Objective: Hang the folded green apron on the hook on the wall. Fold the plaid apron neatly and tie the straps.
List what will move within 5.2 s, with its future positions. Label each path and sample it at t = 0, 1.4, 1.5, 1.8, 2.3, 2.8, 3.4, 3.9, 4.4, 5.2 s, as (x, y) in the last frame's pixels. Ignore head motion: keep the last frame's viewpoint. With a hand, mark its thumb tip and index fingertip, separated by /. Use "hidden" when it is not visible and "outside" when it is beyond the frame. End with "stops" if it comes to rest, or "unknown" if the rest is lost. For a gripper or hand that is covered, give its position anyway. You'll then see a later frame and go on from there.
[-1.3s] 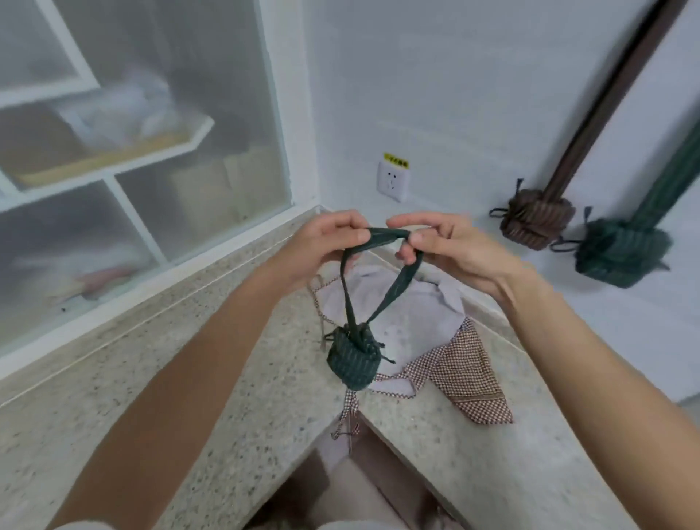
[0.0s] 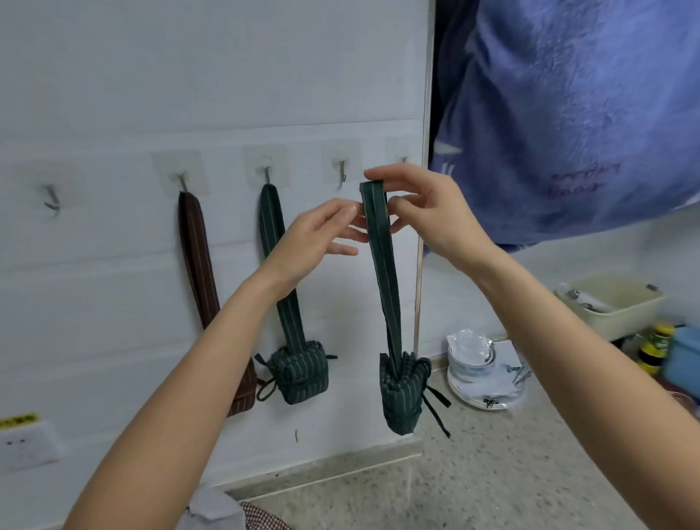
folded green striped apron: (402, 389) (350, 354) (350, 357) (351, 362) (360, 356) (365, 349) (359, 349) (359, 349) hidden hidden
brown plaid apron with pale lining: (227, 515) (227, 515) (227, 515) (227, 515) (227, 515) (227, 515) (227, 515) outside outside outside
left hand: (356, 210)/(372, 216) (341, 207)/(334, 197) (347, 226)/(335, 218) (369, 345)/(337, 331) (342, 351)/(349, 337) (363, 349)/(351, 340) (349, 384)/(341, 361) outside outside outside
right hand: (394, 202)/(367, 177) (352, 196)/(349, 199) (370, 225)/(356, 221) (376, 339)/(362, 318) (361, 353)/(373, 329) (379, 369)/(377, 360) (384, 386)/(374, 379) outside outside outside

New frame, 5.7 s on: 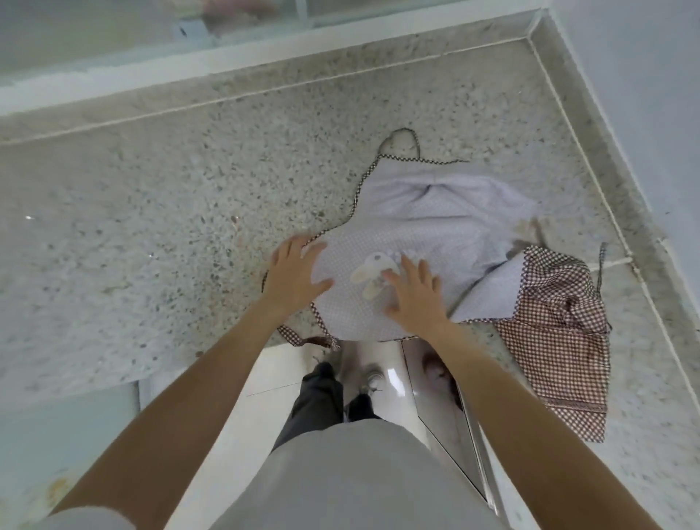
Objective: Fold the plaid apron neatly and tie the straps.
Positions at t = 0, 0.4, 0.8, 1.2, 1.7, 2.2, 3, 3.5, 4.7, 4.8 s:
brown plaid apron with pale lining: (454, 246) (441, 241) (452, 254) (463, 261) (453, 279) (318, 330) (113, 427) (161, 331) (256, 240) (259, 229)
left hand: (332, 279)/(322, 240) (341, 294)/(331, 246) (384, 276)/(385, 234) (464, 223)/(460, 166) (435, 256)/(424, 236) (251, 317)/(245, 292) outside outside (217, 165)/(193, 140) (217, 154)/(195, 133)
right hand: (388, 304)/(386, 268) (390, 287)/(385, 258) (480, 289)/(521, 255) (505, 266)/(537, 216) (499, 257)/(510, 238) (368, 299)/(377, 287) (216, 323)/(229, 312) (291, 153)/(275, 159) (300, 138)/(321, 115) (299, 128)/(316, 104)

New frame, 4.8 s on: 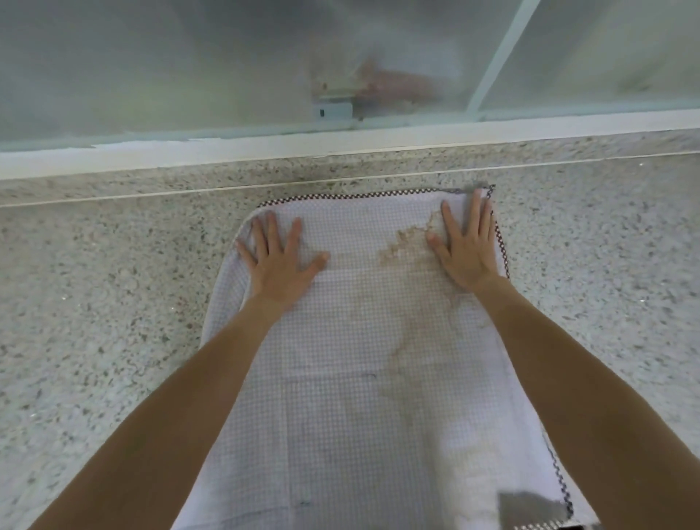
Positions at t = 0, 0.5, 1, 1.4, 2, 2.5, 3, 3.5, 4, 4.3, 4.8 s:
brown plaid apron with pale lining: (366, 361) (363, 354) (366, 345) (384, 367) (349, 377) (284, 388) (264, 396) (280, 415) (221, 418) (238, 400) (301, 397)
left hand: (324, 254)/(297, 219) (349, 241)/(332, 214) (447, 382)/(424, 315) (382, 363)/(383, 337) (95, 444)/(90, 450) (83, 438)/(75, 394) (62, 459)/(57, 432) (61, 505)/(51, 477) outside (11, 472)/(12, 444) outside/(223, 528)
right hand: (429, 233)/(449, 202) (445, 260)/(462, 224) (473, 389)/(497, 344) (442, 388)/(435, 353) (238, 439)/(237, 363) (156, 346)/(146, 329) (137, 358)/(128, 370) (106, 413)/(116, 385) (17, 321)/(8, 308) (104, 361)/(82, 334) outside/(333, 510)

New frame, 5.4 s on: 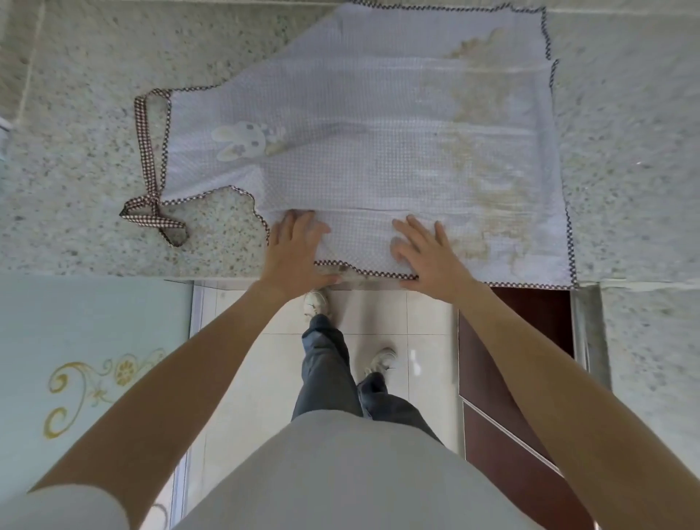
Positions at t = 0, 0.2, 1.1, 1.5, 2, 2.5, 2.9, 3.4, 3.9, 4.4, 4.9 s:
brown plaid apron with pale lining: (394, 153) (397, 156) (394, 192) (399, 139) (388, 116) (384, 129) (390, 120) (387, 121) (386, 118) (387, 110) (392, 105)
left hand: (339, 278)/(325, 232) (323, 284)/(324, 268) (265, 245)/(271, 241) (295, 74)/(293, 75) (309, 17)/(306, 20) (342, 48)/(336, 48) (314, 34)/(304, 29) (303, 37)/(302, 35) (298, 27)/(295, 29) (321, 44)/(323, 30) (418, 188)/(414, 166)
right hand: (399, 284)/(400, 256) (407, 278)/(417, 278) (572, 263)/(569, 255) (606, 112)/(605, 109) (547, 33)/(542, 38) (528, 60)/(533, 60) (537, 55)/(546, 57) (550, 59)/(560, 54) (551, 47)/(556, 51) (538, 61)/(544, 57) (506, 186)/(505, 184)

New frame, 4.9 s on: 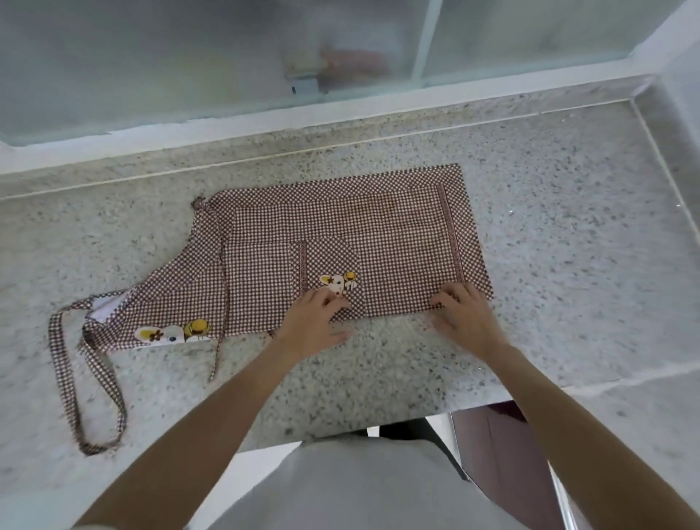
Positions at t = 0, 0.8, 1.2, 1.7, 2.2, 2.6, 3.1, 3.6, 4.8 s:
brown plaid apron with pale lining: (312, 254) (332, 292) (347, 266) (340, 248) (338, 241) (335, 242) (334, 243) (345, 250) (287, 275)
left hand: (350, 332)/(345, 305) (309, 357)/(309, 349) (290, 271)/(286, 270) (289, 223)/(287, 227) (293, 216)/(292, 212) (348, 262)/(333, 239) (340, 265)/(327, 256) (331, 308)/(326, 284) (156, 366)/(139, 358)
right hand: (435, 315)/(437, 306) (516, 310)/(512, 308) (513, 218)/(512, 220) (470, 175)/(474, 182) (465, 171)/(470, 171) (381, 252)/(380, 227) (476, 226)/(485, 207) (359, 299)/(347, 284) (187, 296)/(180, 285)

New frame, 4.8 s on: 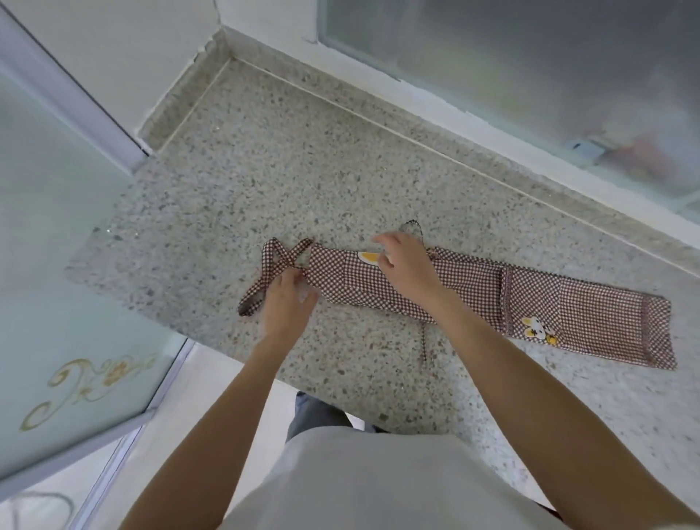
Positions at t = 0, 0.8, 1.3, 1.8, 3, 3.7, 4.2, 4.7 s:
brown plaid apron with pale lining: (481, 293) (480, 285) (484, 287) (475, 283) (519, 299) (427, 264) (416, 269) (406, 262)
left hand: (314, 289)/(301, 273) (319, 256)/(301, 235) (314, 250)/(304, 229) (416, 289)/(415, 275) (506, 347)/(511, 317) (397, 260)/(396, 279) (403, 279)/(378, 262) (322, 251)/(306, 230)
right hand: (380, 252)/(374, 238) (385, 230)/(386, 209) (437, 272)/(442, 247) (471, 294)/(481, 276) (686, 339)/(684, 338) (413, 281)/(408, 263) (465, 298)/(494, 282) (482, 325)/(477, 296)

